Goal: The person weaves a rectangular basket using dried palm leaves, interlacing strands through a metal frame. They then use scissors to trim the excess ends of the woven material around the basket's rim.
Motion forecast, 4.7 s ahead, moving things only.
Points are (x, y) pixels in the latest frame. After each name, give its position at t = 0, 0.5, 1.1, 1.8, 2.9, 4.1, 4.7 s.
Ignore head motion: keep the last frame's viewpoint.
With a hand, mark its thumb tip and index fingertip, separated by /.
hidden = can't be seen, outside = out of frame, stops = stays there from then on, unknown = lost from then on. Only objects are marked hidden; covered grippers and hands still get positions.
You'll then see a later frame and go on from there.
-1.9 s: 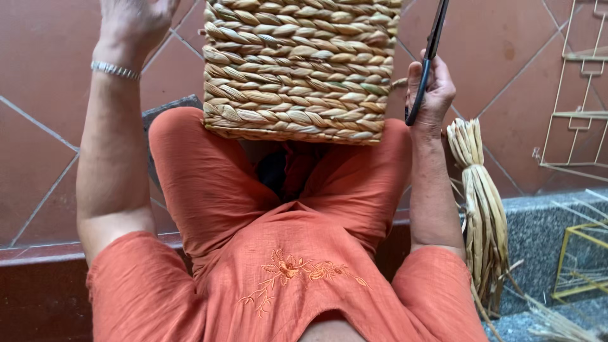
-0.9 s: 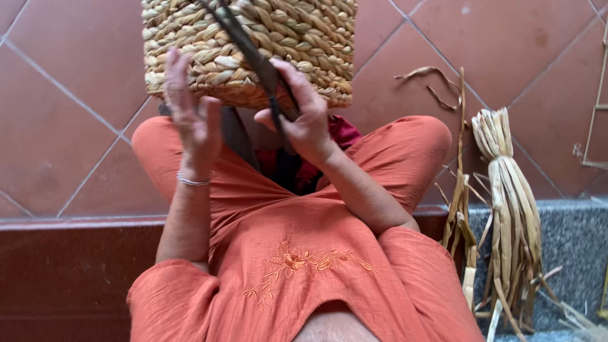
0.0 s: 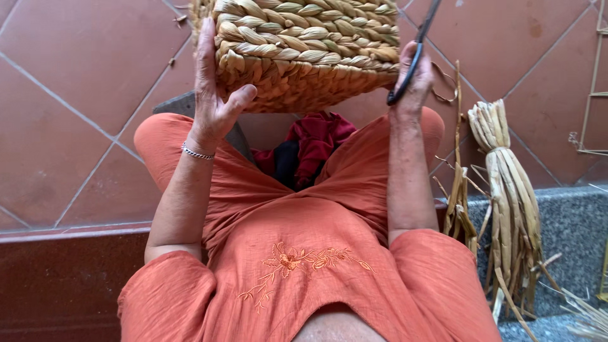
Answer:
woven rectangular basket: (299, 48) (300, 61) (292, 66) (295, 69) stops
black-handled scissors: (419, 46) (408, 76) (402, 128) (387, 132) (369, 116) (346, 111) (367, 103)
left hand: (249, 91)/(210, 28) (236, 90)/(208, 57) (336, 82)/(332, 77) (297, 109)/(307, 89) (309, 106)/(311, 86) (307, 69)/(306, 71) (217, 48)/(218, 47)
right hand: (415, 46)/(406, 46) (395, 83)/(409, 66) (392, 155)/(412, 118) (387, 154)/(390, 122) (376, 139)/(372, 109) (345, 137)/(355, 98) (358, 133)/(379, 95)

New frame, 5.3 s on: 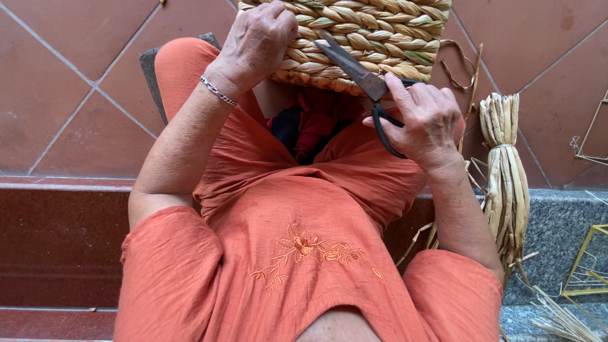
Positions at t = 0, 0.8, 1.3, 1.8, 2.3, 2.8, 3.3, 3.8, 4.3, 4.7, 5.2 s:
woven rectangular basket: (344, 40) (343, 34) (346, 27) (344, 26) (345, 28) (342, 31) (339, 30) (336, 29) (335, 30) (334, 31) (343, 26)
black-handled scissors: (373, 87) (354, 82) (353, 45) (343, 38) (413, 45) (426, 55) (416, 47) (410, 47) (411, 50) (403, 50) (487, 39)
left hand: (288, 32)/(285, 29) (283, 12)/(286, 12) outside outside outside outside unknown
right hand: (365, 119)/(390, 76) (353, 111)/(367, 68) (349, 78)/(369, 29) (338, 75)/(356, 23) (394, 80)/(428, 35) (409, 91)/(446, 46) (400, 88)/(435, 36) (395, 84)/(431, 32) (393, 82)/(429, 32) (389, 81)/(421, 28) (470, 51)/(483, 31)

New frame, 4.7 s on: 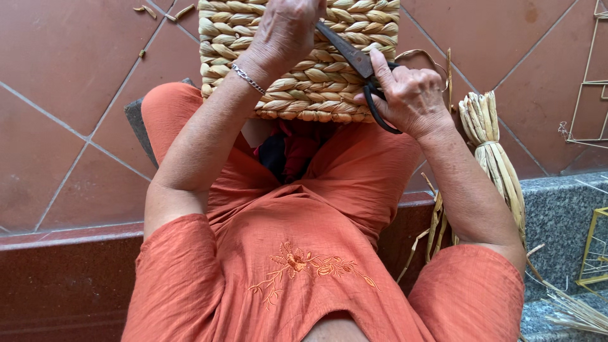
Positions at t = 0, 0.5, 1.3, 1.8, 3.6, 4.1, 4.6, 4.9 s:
black-handled scissors: (363, 66) (439, 46) (358, 82) (321, 78) (411, 60) (416, 71) (413, 74) (425, 62)
left hand: (308, 9)/(318, 7) outside (267, 32)/(266, 34) (262, 30)/(261, 29) (235, 49)/(194, 16) unknown
right hand: (356, 95)/(376, 45) (424, 60)/(437, 39) (347, 112)/(371, 66) (321, 109)/(331, 62) (392, 70)/(417, 44) (399, 83)/(421, 57) (403, 84)/(417, 61) (409, 71)/(426, 52)

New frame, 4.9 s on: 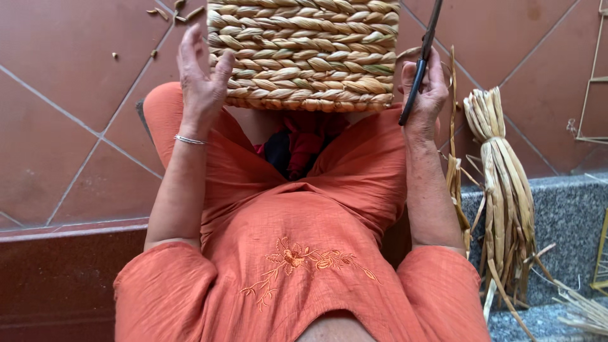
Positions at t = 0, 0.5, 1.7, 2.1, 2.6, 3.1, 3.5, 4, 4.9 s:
woven rectangular basket: (302, 51) (317, 28) (339, 56) stops
black-handled scissors: (424, 57) (394, 83) (431, 82) (433, 62) (444, 67) (446, 43) (447, 42) (438, 60) (435, 60)
left hand: (234, 54)/(197, 22) (238, 29)/outside (275, 51)/outside (273, 47)/outside (273, 48)/outside (273, 50)/outside (273, 50)/outside (276, 51)/outside (279, 52)/outside
right hand: (407, 66)/(425, 48) (375, 104)/(401, 76) (418, 93)/(426, 76) (416, 75)/(433, 55) (441, 81)/(437, 58) (449, 55)/(436, 32) (443, 53)/(428, 46) (410, 82)/(448, 57) (419, 72)/(429, 64)

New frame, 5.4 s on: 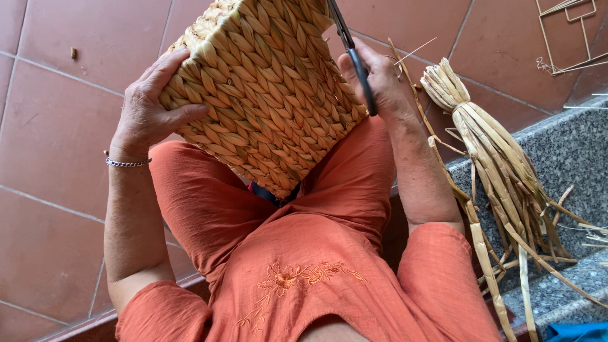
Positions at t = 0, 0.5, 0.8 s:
woven rectangular basket: (262, 90) (255, 87) (251, 79)
black-handled scissors: (349, 46) (373, 15) outside
left hand: (209, 114)/(187, 54) (159, 77)/(149, 64) (143, 69)/(143, 57)
right hand: (348, 59)/(343, 39) (351, 27)/(372, 1) outside

